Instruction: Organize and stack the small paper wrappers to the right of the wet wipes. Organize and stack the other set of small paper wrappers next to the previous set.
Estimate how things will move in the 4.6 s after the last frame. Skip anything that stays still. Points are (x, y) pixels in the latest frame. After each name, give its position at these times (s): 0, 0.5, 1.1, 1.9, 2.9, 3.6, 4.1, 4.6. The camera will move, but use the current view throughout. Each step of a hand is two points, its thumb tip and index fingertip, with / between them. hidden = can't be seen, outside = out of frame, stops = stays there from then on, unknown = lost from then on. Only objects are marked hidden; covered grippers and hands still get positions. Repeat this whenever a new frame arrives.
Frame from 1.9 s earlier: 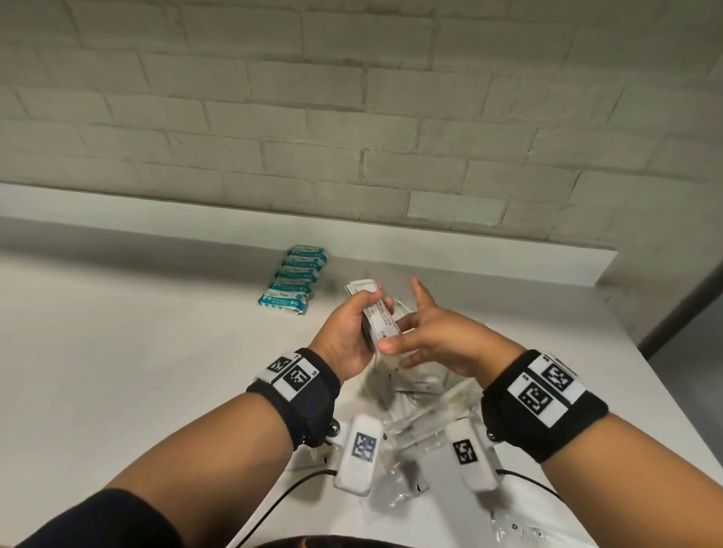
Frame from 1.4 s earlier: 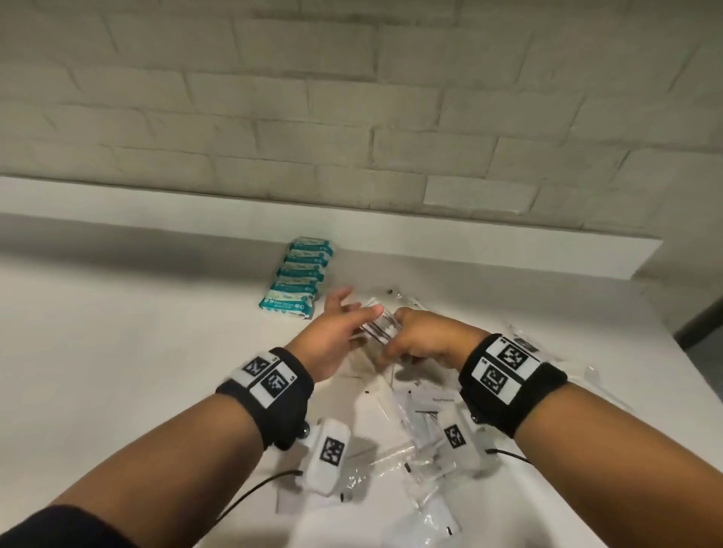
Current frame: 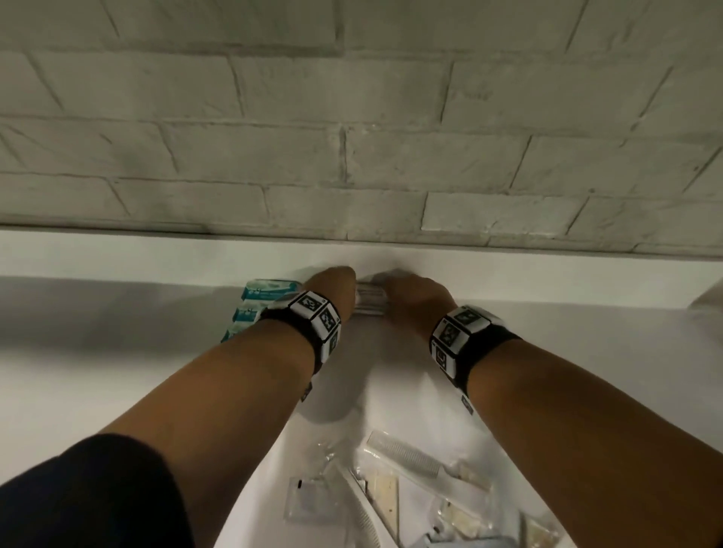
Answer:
left hand: (346, 290)/(345, 282) (353, 309)/(333, 278) (348, 262)/(348, 277) (361, 500)/(369, 485) outside outside outside outside
right hand: (385, 309)/(368, 281) (394, 313)/(389, 283) (405, 279)/(393, 288) outside/(473, 541) outside outside outside outside

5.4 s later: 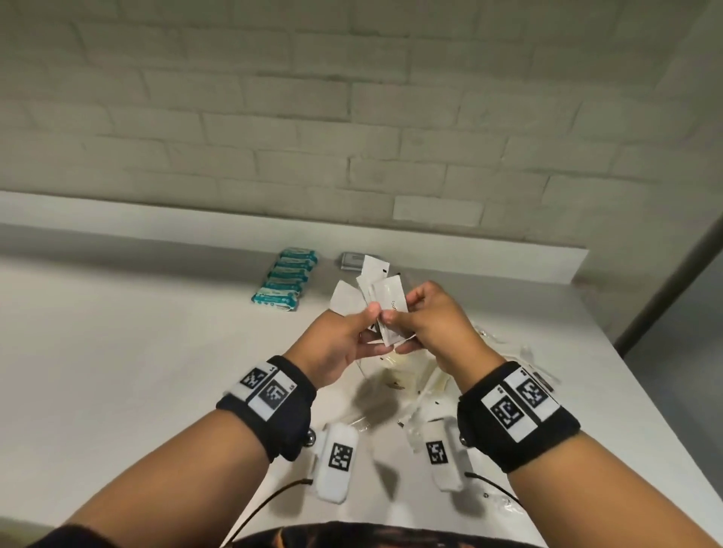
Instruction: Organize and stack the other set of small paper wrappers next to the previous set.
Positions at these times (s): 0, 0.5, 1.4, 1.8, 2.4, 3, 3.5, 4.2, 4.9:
bunch of small white paper wrappers: (378, 297) (387, 309) (372, 300) (357, 298) (359, 283) (371, 295) (410, 302) (390, 309) (390, 303)
left hand: (377, 305)/(394, 307) (392, 320)/(396, 316) (376, 310)/(379, 309) (362, 303)/(369, 305) (359, 287)/(380, 293) (364, 297)/(375, 304) (357, 290)/(376, 296) (350, 301)/(363, 301) (371, 318)/(368, 320)
right hand: (380, 314)/(404, 302) (407, 318)/(407, 312) (419, 298)/(413, 289) (410, 283)/(412, 278) (368, 302)/(368, 309) (372, 311)/(384, 289) (395, 312)/(387, 298) (382, 326)/(387, 310) (382, 307)/(385, 299)

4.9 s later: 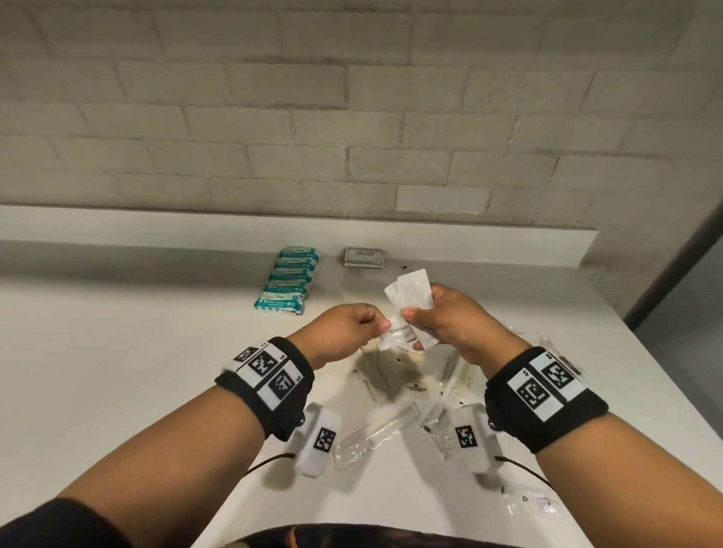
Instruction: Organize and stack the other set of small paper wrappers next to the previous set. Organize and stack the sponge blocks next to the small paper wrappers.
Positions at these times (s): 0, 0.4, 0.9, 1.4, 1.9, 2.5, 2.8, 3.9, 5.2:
bunch of small white paper wrappers: (410, 305) (405, 301) (358, 314) (374, 330) (355, 294) (372, 299) (365, 297) (371, 276) (363, 277)
left hand: (392, 323)/(388, 324) (399, 318)/(393, 318) (379, 293)/(377, 300) (392, 299)/(405, 299) (363, 270)/(367, 271) (362, 301)/(353, 297) (363, 301)/(356, 296) (365, 278)/(356, 266) (381, 365)/(368, 355)
right hand: (401, 310)/(403, 300) (399, 291)/(404, 283) (363, 324)/(399, 254) (366, 351)/(346, 266) (357, 301)/(355, 301) (364, 294)/(371, 297) (373, 304)/(376, 294) (381, 289)/(384, 263) (463, 373)/(454, 350)

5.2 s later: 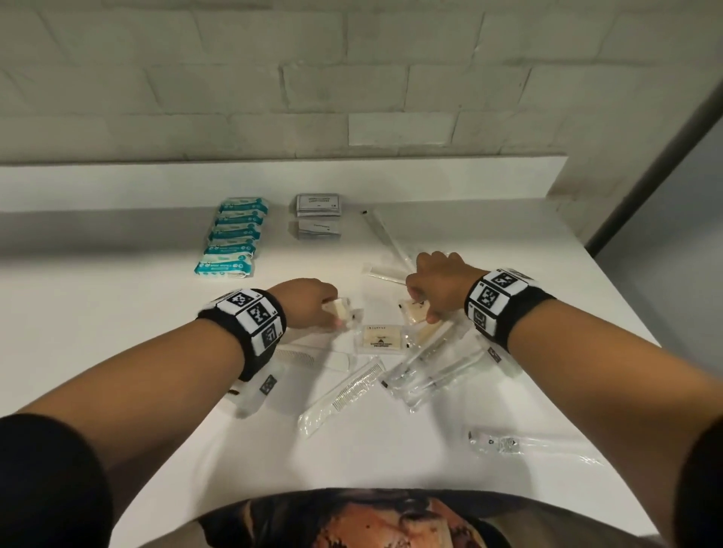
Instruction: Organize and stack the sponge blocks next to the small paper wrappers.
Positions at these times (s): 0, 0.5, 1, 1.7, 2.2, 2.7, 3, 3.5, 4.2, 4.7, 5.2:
bunch of wrapped beige sponge blocks: (342, 310) (383, 330) (450, 341) (435, 325) (408, 270) (348, 265) (299, 266) (292, 272) (235, 284) (264, 273) (269, 278)
left hand: (341, 324)/(327, 315) (383, 349)/(374, 314) (453, 365)/(432, 337) (456, 357)/(436, 343) (424, 252)/(432, 251) (349, 269)/(364, 261) (318, 267)/(324, 262) (308, 283)/(304, 258) (247, 286)/(250, 280) (271, 266)/(290, 269) (282, 292)/(274, 268)
right hand: (429, 322)/(419, 300) (461, 346)/(459, 337) (520, 318)/(531, 308) (479, 331)/(485, 284) (467, 261)/(475, 222) (392, 258)/(404, 249) (354, 261)/(340, 270) (325, 273)/(327, 270) (322, 292)/(323, 294) (279, 280)/(284, 277) (290, 268)/(293, 268)

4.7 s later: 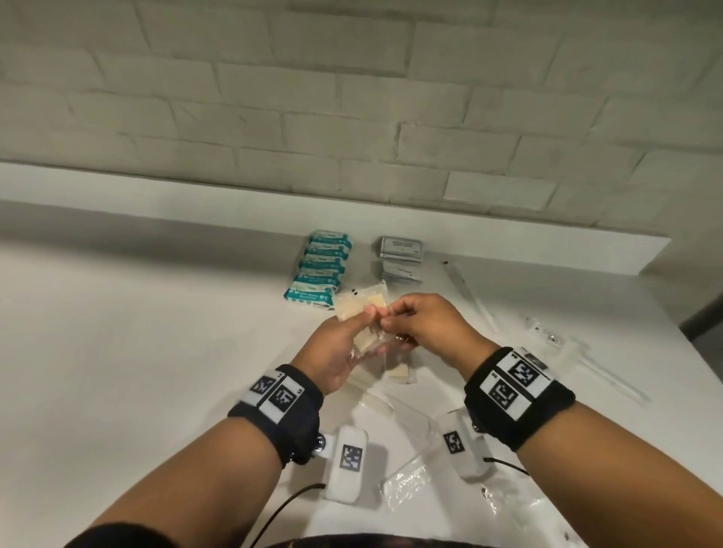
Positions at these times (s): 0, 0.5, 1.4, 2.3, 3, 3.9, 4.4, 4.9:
bunch of wrapped beige sponge blocks: (364, 314) (367, 319) (334, 323) (365, 325) (340, 326) (358, 322) (398, 356) (398, 356)
left hand: (374, 309)/(390, 314) (378, 335)/(370, 309) (355, 329)/(356, 325) (382, 332)/(374, 318) (349, 326)/(352, 318) (363, 326)/(350, 313) (356, 317)/(361, 316) (342, 316)/(360, 318)
right hand: (378, 323)/(383, 321) (392, 314)/(395, 315) (386, 318)/(390, 313) (390, 322)/(392, 321) (391, 328)/(389, 325) (382, 329)/(384, 328) (412, 299)/(415, 304) (382, 300)/(383, 301)

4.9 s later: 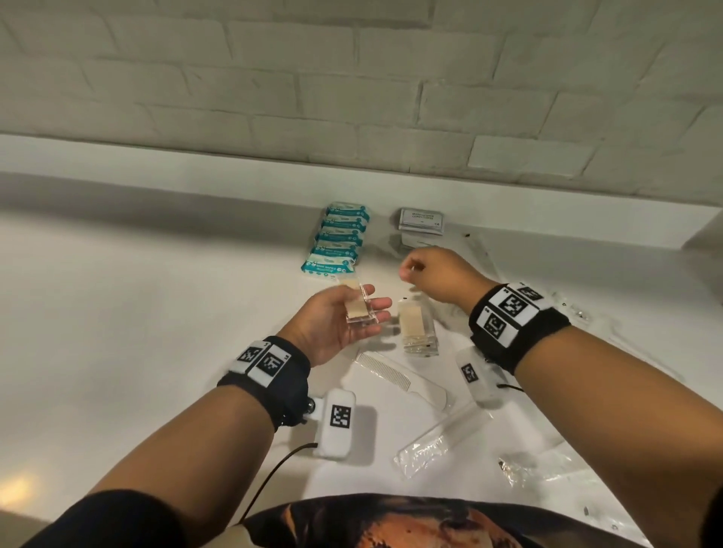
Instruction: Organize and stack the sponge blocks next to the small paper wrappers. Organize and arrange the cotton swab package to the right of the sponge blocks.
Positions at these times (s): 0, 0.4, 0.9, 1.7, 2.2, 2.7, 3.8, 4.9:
bunch of wrapped beige sponge blocks: (416, 324) (416, 324) (416, 324) (426, 323) (413, 313) (416, 320) (421, 279) (427, 283)
long clear cotton swab package: (483, 258) (483, 258) (483, 258) (483, 258) (483, 258) (483, 258) (483, 258) (495, 316)
left hand: (359, 288)/(377, 291) (394, 296)/(396, 285) (387, 301)/(389, 302) (417, 328)/(418, 327) (413, 336)/(403, 280) (418, 336)/(421, 300) (415, 278)/(411, 280) (460, 405)/(450, 392)
right hand: (400, 273)/(401, 274) (393, 280)/(397, 281) (441, 248)/(447, 264) (424, 335)/(429, 333) (411, 330)/(425, 304) (423, 331)/(421, 318) (421, 275)/(429, 282) (505, 319)/(490, 298)

